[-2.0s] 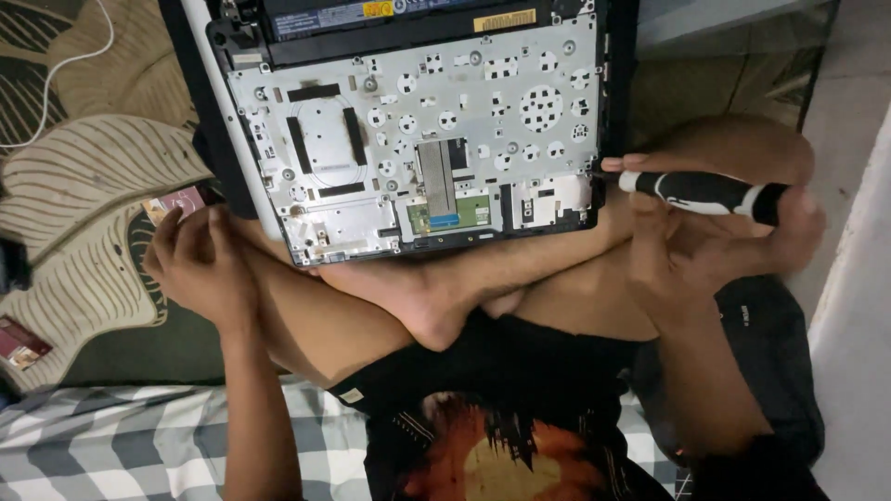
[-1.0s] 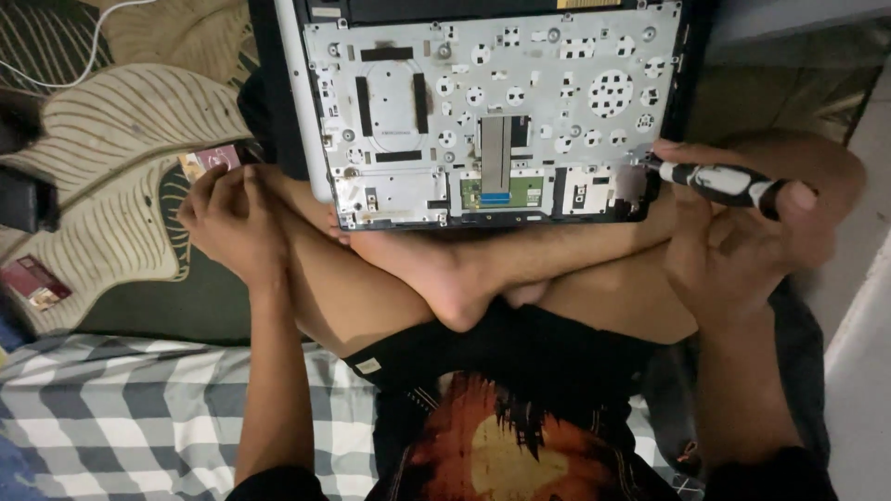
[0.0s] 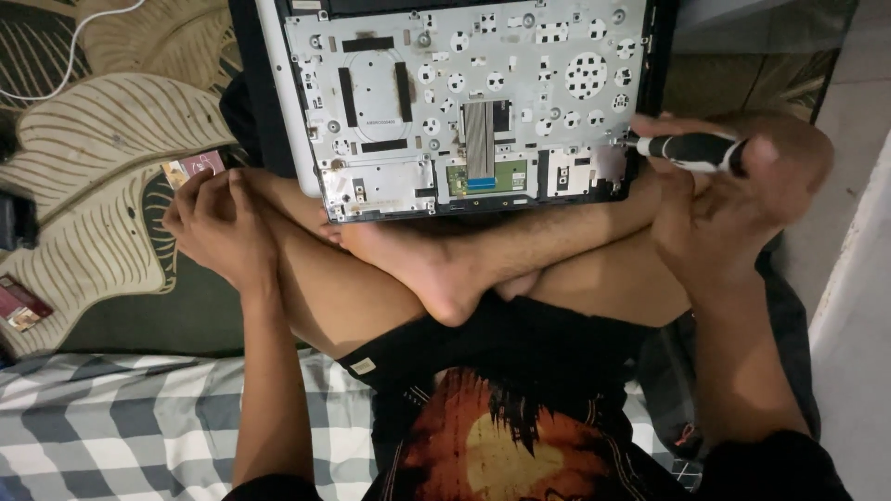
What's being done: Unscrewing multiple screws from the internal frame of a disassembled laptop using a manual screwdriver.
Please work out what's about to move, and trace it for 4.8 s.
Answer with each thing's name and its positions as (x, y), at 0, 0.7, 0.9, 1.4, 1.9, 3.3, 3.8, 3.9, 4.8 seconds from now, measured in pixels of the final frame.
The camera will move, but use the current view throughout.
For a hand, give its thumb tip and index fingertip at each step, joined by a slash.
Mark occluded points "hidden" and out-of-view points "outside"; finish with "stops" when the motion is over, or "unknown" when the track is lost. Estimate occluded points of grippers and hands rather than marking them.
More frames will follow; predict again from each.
right hand: (683, 159)/(760, 157) (673, 147)/(729, 148) (696, 205)/(723, 138) (654, 136)/(746, 130) (679, 153)/(768, 134) (658, 158)/(724, 136) (653, 144)/(755, 144) (654, 143)/(744, 135) (684, 159)/(761, 156)

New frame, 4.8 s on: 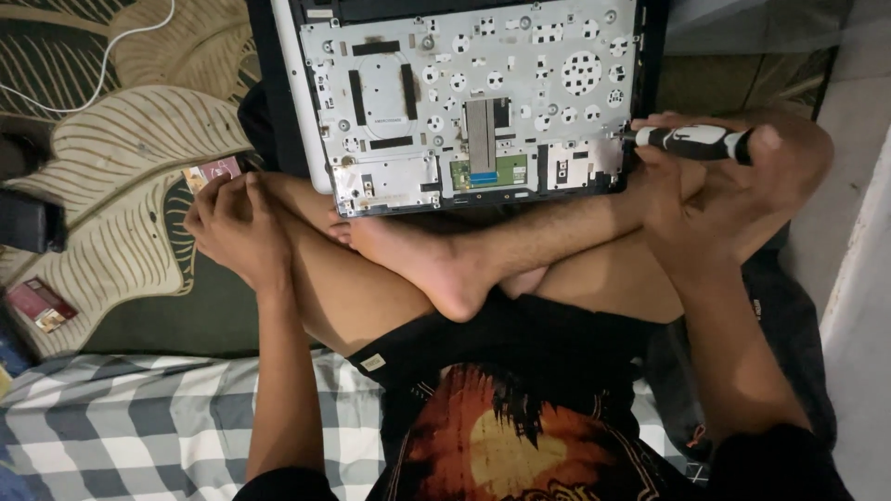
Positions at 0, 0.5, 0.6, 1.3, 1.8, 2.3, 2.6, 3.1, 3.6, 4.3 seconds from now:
black and white screwdriver: (689, 142) (706, 139) (712, 138) (828, 121) (788, 121) (782, 118) (783, 119) (782, 119) (773, 125) (767, 135)
left hand: (247, 179)/(248, 182) (246, 177)/(247, 181) (246, 177)/(248, 181) (277, 180)/(254, 173) (274, 154)/(266, 178) (265, 156)/(260, 168) (264, 155)/(260, 170) (262, 155)/(259, 167) stops
right hand: (681, 154)/(752, 146) (714, 155)/(796, 149) (705, 153)/(809, 151) (809, 126)/outside (773, 129)/(857, 77) (769, 124)/(856, 68) (771, 125)/(851, 74) (769, 132)/(846, 75) (763, 130)/(831, 78) (767, 136)/(790, 139)

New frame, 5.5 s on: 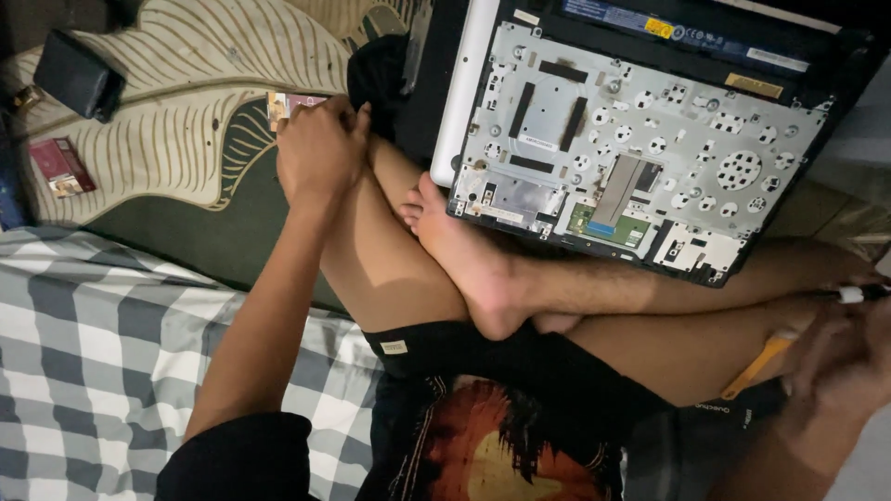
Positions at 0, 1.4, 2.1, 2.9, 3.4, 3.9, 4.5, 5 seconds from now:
black and white screwdriver: (860, 294) (707, 60) (700, 70) (688, 81) (752, 67) (869, 288) (825, 284) (839, 283)
right hand: (871, 322)/(884, 305) (718, 55)/outside (702, 68)/outside (698, 67)/(729, 15) (774, 56)/outside outside (843, 280)/(864, 237) (859, 287)/outside

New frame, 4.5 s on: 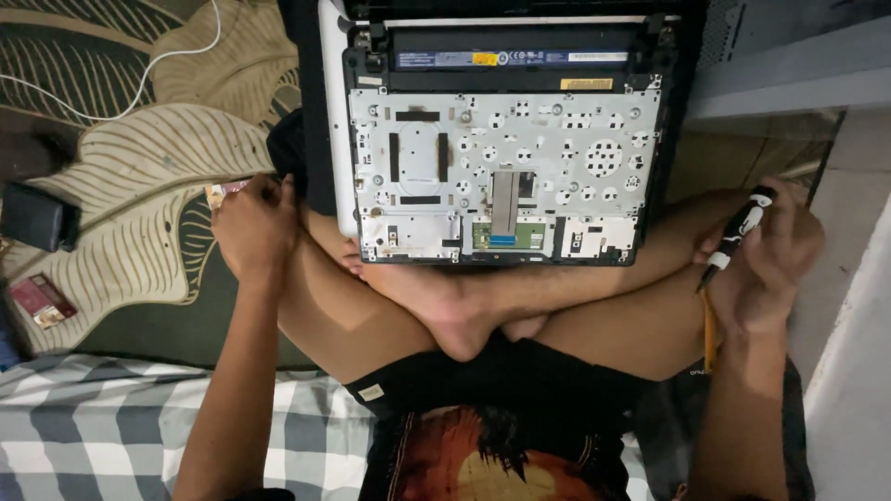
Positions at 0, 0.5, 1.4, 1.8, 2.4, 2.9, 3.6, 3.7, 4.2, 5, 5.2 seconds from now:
black and white screwdriver: (737, 234) (741, 232) (700, 116) (698, 112) (528, 135) (535, 135) (428, 140) (433, 145) (437, 143) (375, 63) (379, 63)
right hand: (746, 228)/(759, 182) (757, 232)/(782, 180) (684, 112)/(798, 111) (675, 108)/(805, 114) (513, 131)/(575, 134) (526, 127)/(582, 128) (421, 139)/(468, 141) (423, 144)/(471, 145) (433, 142)/(487, 141) (387, 72)/(404, 35) (392, 69)/(408, 30)

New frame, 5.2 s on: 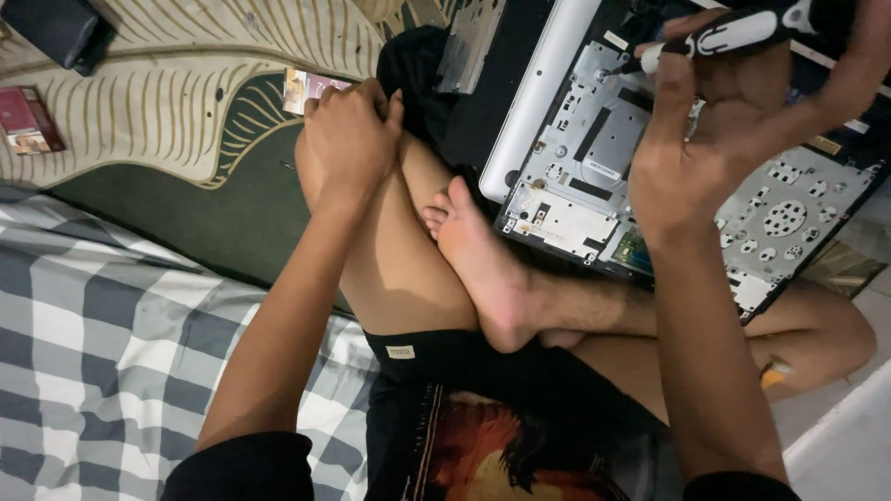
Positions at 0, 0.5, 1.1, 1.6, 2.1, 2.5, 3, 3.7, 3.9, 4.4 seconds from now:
black and white screwdriver: (717, 38) (693, 49) (677, 63) (667, 64) (664, 62) (664, 59) (658, 59) (663, 60) (652, 57) (681, 55)
right hand: (689, 46)/(859, 25) (646, 56)/(813, 64) (663, 57)/(762, 60) (627, 63)/(731, 55) (590, 72)/(728, 23) (615, 85)/(707, 39) (578, 70)/(705, 56) (602, 73)/(702, 52) (589, 76)/(687, 32) (664, 68)/(750, 38)

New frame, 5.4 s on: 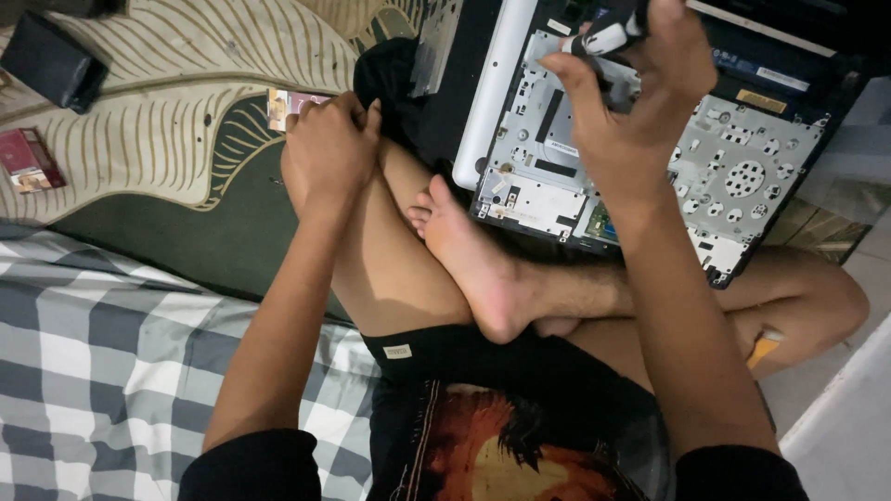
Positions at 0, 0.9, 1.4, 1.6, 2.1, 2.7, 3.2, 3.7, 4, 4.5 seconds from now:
black and white screwdriver: (607, 33) (621, 25) (625, 23) (622, 22) (628, 19) (619, 17) (609, 23) (637, 19) (650, 16) outside
left hand: (375, 103)/(358, 130) (374, 103)/(356, 123) (374, 102)/(356, 124) (373, 103)/(355, 125) (373, 103)/(356, 130) (373, 102)/(356, 133) (373, 103)/(355, 130) (372, 103)/(356, 128) (374, 102)/(357, 125) (577, 83)/(561, 63)
right hand: (550, 40)/outside (590, 34)/outside (594, 30)/outside (587, 32)/outside (588, 30)/(700, 4) (570, 26)/outside (552, 28)/outside (607, 34)/outside (619, 29)/outside (823, 52)/outside

